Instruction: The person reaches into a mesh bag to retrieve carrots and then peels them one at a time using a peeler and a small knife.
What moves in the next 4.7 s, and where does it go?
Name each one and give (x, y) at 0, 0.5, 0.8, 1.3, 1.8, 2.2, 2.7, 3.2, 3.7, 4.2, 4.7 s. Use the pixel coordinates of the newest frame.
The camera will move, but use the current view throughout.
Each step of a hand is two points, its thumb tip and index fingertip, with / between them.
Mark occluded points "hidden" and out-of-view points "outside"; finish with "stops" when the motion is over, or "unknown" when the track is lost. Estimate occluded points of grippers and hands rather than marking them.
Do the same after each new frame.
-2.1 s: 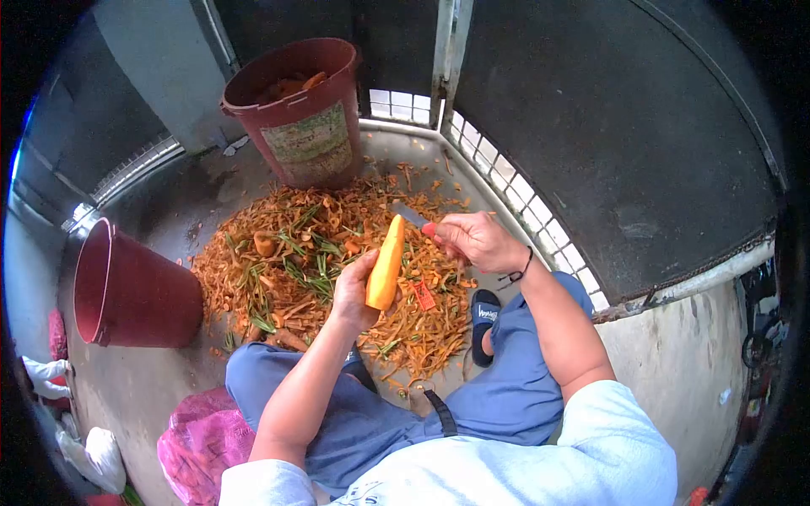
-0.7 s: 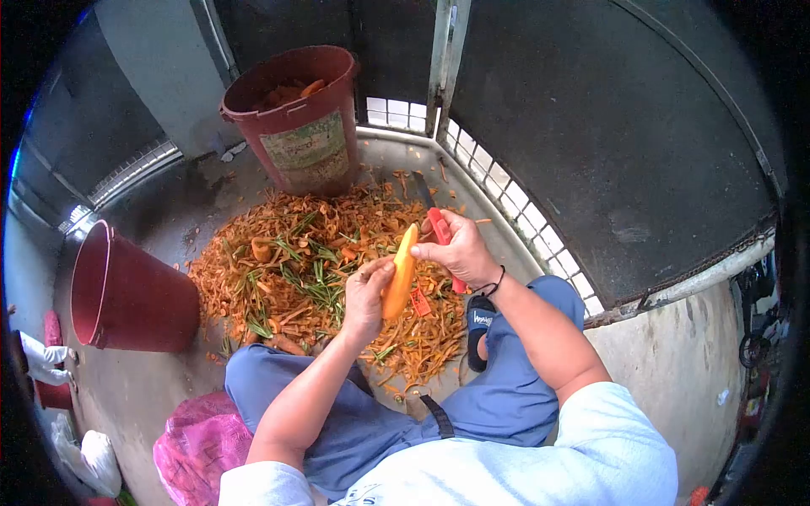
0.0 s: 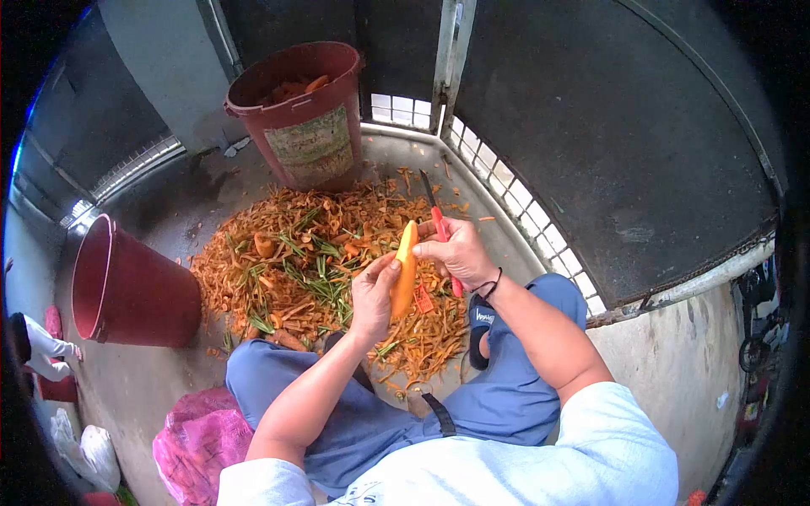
peeled carrot: (404, 271) (407, 271) (395, 269) (393, 265) (397, 266) (400, 270) (403, 271) (411, 278) (394, 266) (412, 280) (384, 268)
small red-handled knife: (439, 223) (441, 222) (451, 210) (435, 228) (421, 254) (425, 240) (435, 233) (450, 242) (470, 209) (439, 232) (404, 271)
left hand: (395, 261)/(400, 253) (391, 260)/(403, 259) (376, 257)/(400, 263) (384, 264)/(392, 249) (395, 275)/(399, 256) (397, 279)/(404, 257) (412, 288)/(405, 254) (414, 309)/(407, 269) (382, 267)/(394, 252) (394, 265)/(417, 263) (367, 262)/(387, 260)
right hand: (418, 247)/(416, 235) (423, 245)/(420, 237) (426, 234)/(432, 225) (427, 240)/(426, 232) (423, 259)/(438, 257) (429, 245)/(439, 237) (438, 239)/(444, 236) (451, 241)/(462, 247) (445, 221)/(439, 223) (418, 247)/(426, 257) (401, 279)/(417, 265)

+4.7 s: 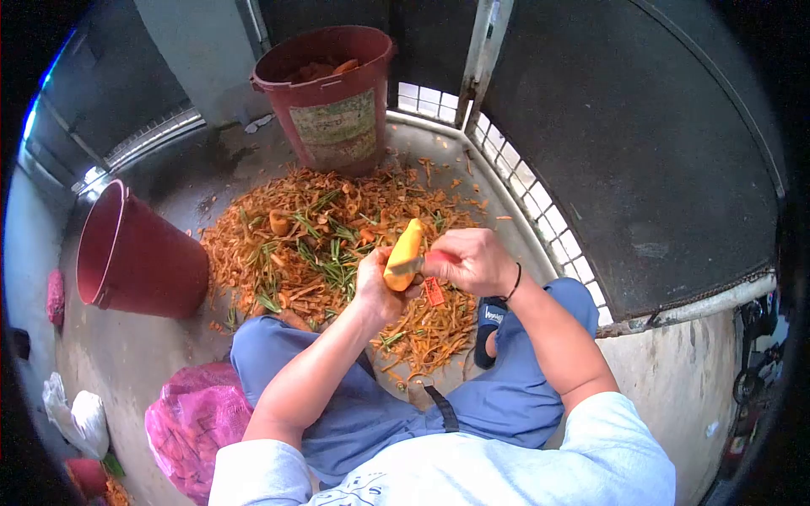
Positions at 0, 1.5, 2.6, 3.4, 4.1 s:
peeled carrot: (405, 256) (395, 236) (412, 248) (416, 254) (419, 256)
small red-handled knife: (429, 259) (461, 227) (442, 252) (455, 234) (451, 243)
left hand: (388, 248)/(409, 247) (374, 234)/(399, 232) (394, 240)/(416, 244) (399, 243)/(424, 252) (399, 242)/(428, 254)
right hand: (426, 267)/(441, 255) (454, 229)/(460, 238) (437, 261)/(472, 257) (449, 247)/(478, 245) (447, 254)/(473, 249)

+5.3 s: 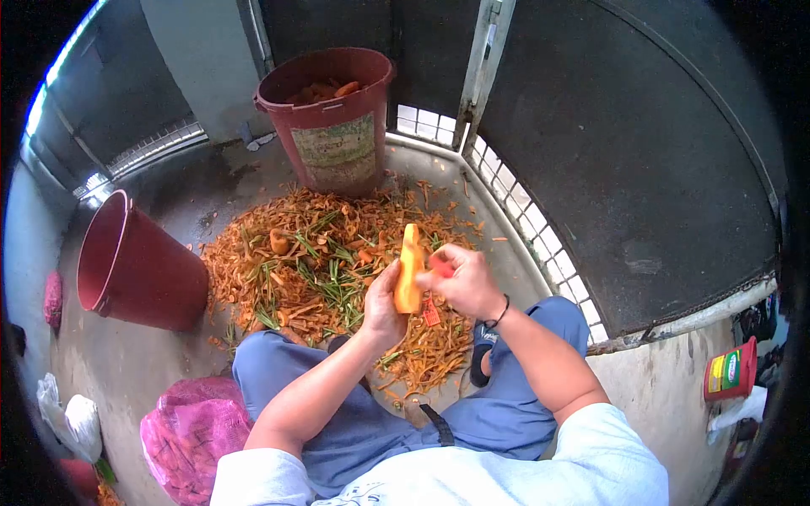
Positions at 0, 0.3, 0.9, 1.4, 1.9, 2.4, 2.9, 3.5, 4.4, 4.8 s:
peeled carrot: (409, 271) (411, 274) (424, 286) (409, 270) (410, 272) (411, 273) (419, 282) (417, 285) (401, 280) (399, 278)
small red-handled knife: (439, 266) (454, 241) (495, 212) (438, 273) (430, 276) (436, 268) (475, 224) (484, 212) (441, 267) (417, 306)
left hand: (388, 264)/(409, 259) (394, 269)/(408, 256) (409, 281)/(422, 268) (390, 264)/(407, 259) (391, 267)/(408, 265) (396, 266)/(412, 263) (402, 272)/(418, 270) (401, 275)/(415, 270) (385, 267)/(405, 267) (381, 265)/(402, 263)
right hand: (417, 279)/(440, 271) (439, 253)/(460, 242) (479, 219)/(489, 214) (440, 284)/(444, 277) (431, 288)/(450, 282) (436, 283)/(450, 275) (461, 232)/(479, 240) (465, 222)/(483, 217) (445, 266)/(448, 262) (422, 318)/(439, 308)

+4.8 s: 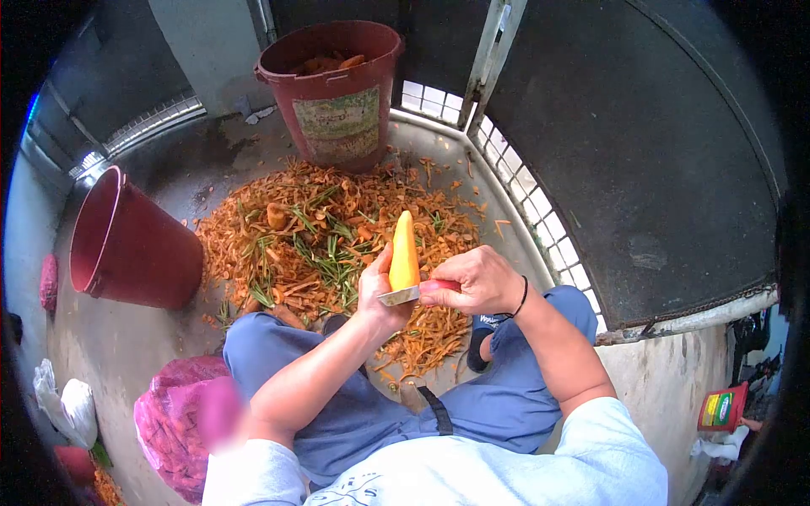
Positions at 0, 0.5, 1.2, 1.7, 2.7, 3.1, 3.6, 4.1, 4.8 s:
peeled carrot: (404, 257) (411, 257) (423, 269) (427, 269) (429, 257) (466, 280) (568, 253) (490, 292) (497, 333)
small red-handled knife: (424, 288) (448, 245) (466, 230) (455, 246) (497, 220) (511, 256) (613, 253) (546, 311) (546, 296)
left hand: (385, 242)/(407, 241) (391, 242)/(411, 241) (409, 248)/(429, 251) (410, 250)/(430, 253) (442, 276)/(433, 248) (465, 296)/(460, 264) (455, 279)/(420, 232) (447, 259)/(476, 252) (485, 290)/(511, 304)
right hand: (429, 302)/(447, 291) (447, 255)/(459, 252) (464, 246)/(477, 241) (456, 260)/(472, 253) (489, 242)/(508, 239) (486, 280)/(479, 261) (597, 256)/(591, 241) (527, 334)/(522, 313) (547, 310)/(553, 306)

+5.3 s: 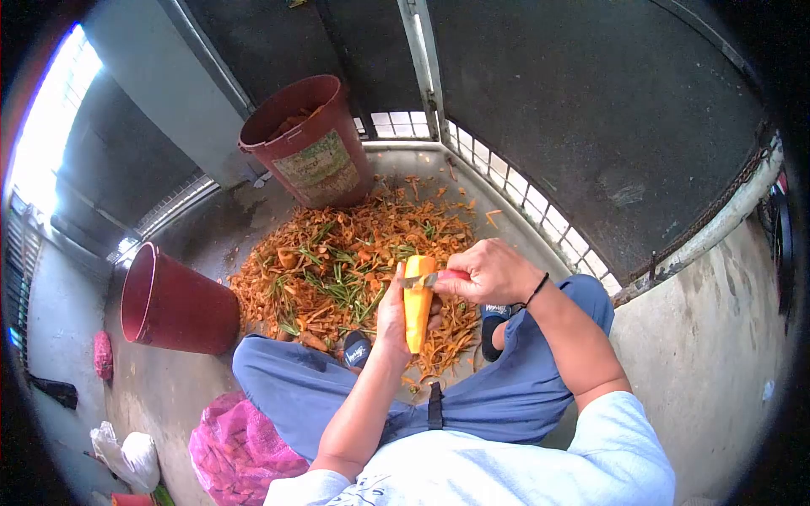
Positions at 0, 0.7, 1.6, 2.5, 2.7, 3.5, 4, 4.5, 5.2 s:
peeled carrot: (418, 301) (416, 299) (408, 301) (403, 301) (405, 303) (405, 305) (408, 306) (400, 304) (404, 301)
small red-handled knife: (439, 277) (468, 227) (425, 289) (432, 267) (420, 288) (423, 272) (420, 271) (414, 284) (422, 264)
left hand: (395, 265)/(427, 270) (393, 266)/(425, 271) (387, 272)/(412, 272) (381, 272)/(410, 271) (382, 272)/(409, 273) (384, 272)/(410, 280) (383, 275)/(407, 279) (375, 274)/(402, 282) (383, 276)/(404, 284)
right hand: (440, 291)/(467, 284) (460, 233)/(476, 235) (424, 294)/(452, 290) (430, 269)/(456, 271) (418, 299)/(446, 292) (419, 282)/(446, 279) (418, 281)/(442, 277) (415, 292)/(441, 287) (423, 265)/(448, 267)

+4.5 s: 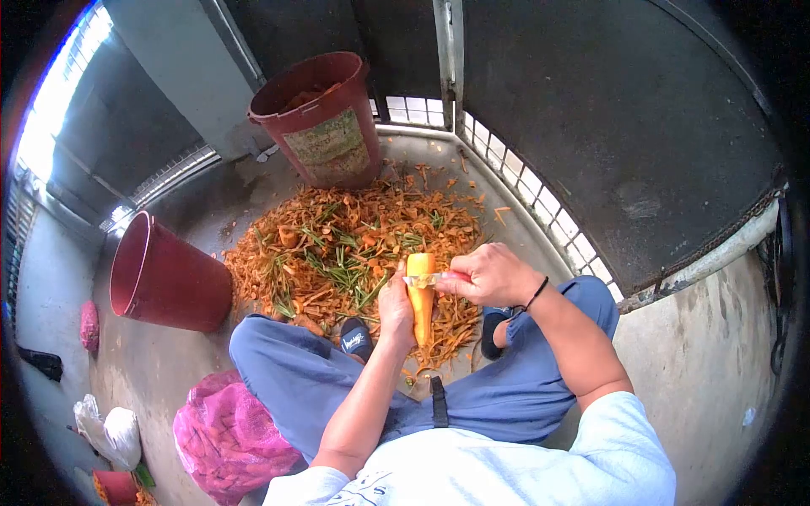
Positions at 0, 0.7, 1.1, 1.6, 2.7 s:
peeled carrot: (421, 296) (426, 293) (414, 295) (403, 281) (407, 266)
small red-handled knife: (442, 277) (450, 256) (466, 212) (444, 218) (432, 217)
left hand: (397, 262)/(425, 273) (407, 265)/(426, 275) (391, 264)/(418, 268) (393, 257)/(413, 256) (389, 239)/(417, 245)
right hand: (443, 286)/(467, 282) (453, 258)/(475, 261) (455, 219)/(462, 230) (436, 228)/(450, 223) (430, 219)/(450, 224)

